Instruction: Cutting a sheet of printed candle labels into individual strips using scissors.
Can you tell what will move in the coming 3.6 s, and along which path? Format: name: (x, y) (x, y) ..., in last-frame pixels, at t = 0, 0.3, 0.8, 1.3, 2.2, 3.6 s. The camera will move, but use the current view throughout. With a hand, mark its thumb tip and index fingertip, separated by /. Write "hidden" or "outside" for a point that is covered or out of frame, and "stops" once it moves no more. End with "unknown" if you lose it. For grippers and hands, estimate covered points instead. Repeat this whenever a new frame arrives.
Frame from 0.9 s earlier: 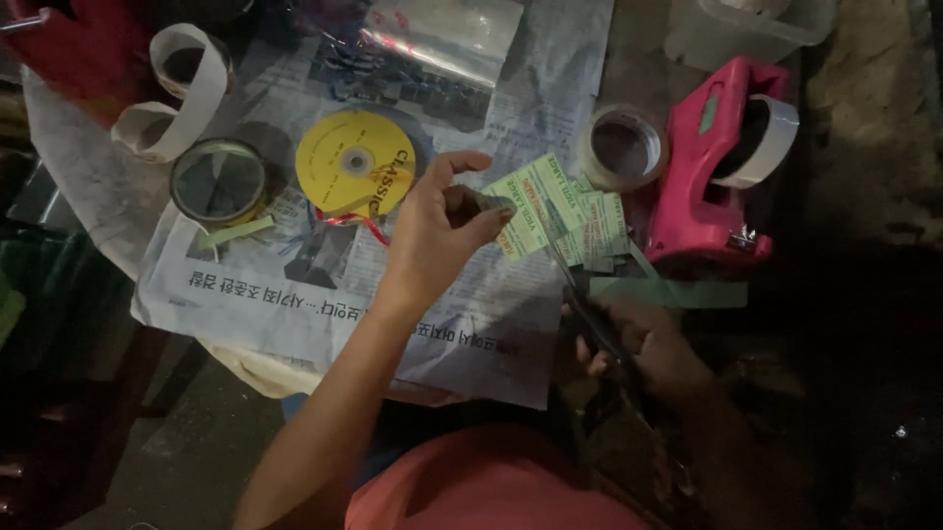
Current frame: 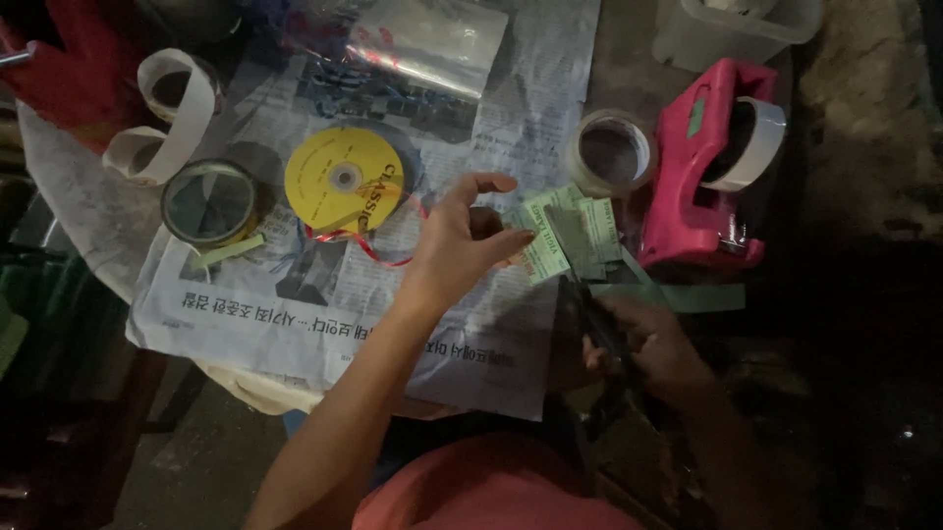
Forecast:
black-handled scissors: (584, 297) (603, 290) (618, 275) (495, 273) (443, 243) (430, 262)
left hand: (526, 233)/(514, 190) (552, 232)/(541, 193) (539, 221)/(525, 181) (322, 345)/(332, 315) (331, 314)/(331, 290) (437, 393)/(465, 353)
right hand: (577, 359)/(576, 321) (592, 334)/(591, 304) (592, 326)/(614, 290) (516, 308)/(510, 257) (462, 309)/(466, 266) (396, 470)/(387, 432)

